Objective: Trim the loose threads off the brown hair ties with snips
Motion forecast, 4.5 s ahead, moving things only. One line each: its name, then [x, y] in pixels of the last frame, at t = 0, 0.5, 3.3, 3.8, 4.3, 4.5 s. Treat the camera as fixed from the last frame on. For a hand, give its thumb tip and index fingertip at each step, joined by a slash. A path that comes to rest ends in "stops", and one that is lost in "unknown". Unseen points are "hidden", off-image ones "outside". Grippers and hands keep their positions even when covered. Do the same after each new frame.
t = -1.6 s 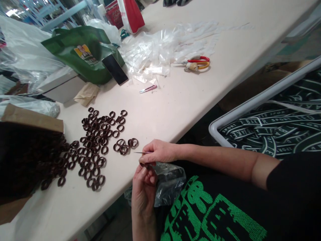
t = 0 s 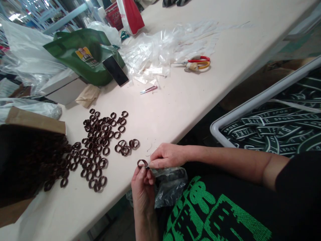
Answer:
small thread snips: [150, 167] [153, 162] hidden hidden [168, 174] [163, 153]
brown hair tie: [142, 164] [149, 173] hidden hidden hidden hidden
brown hair tie: hidden hidden hidden hidden [119, 129] [129, 146]
left hand: [145, 166]/[145, 172] [153, 177]/[154, 180] [118, 149]/[117, 140] [117, 124]/[116, 121] [121, 132]/[122, 132] [133, 151]/[135, 148]
right hand: [151, 166]/[157, 170] [150, 177]/[152, 173] unknown

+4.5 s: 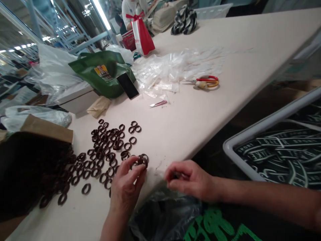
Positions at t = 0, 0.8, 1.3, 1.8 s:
small thread snips: [177, 175] [168, 159] [169, 164] [168, 167]
brown hair tie: [139, 163] [158, 173] [156, 174] [159, 176]
left hand: [142, 169]/[145, 166] [162, 178]/[154, 172] [154, 175]/[150, 173] [160, 177]/[154, 176]
right hand: [168, 187]/[165, 183] [159, 174]/[162, 172] [157, 174]/[157, 170] [162, 171]/[161, 172]

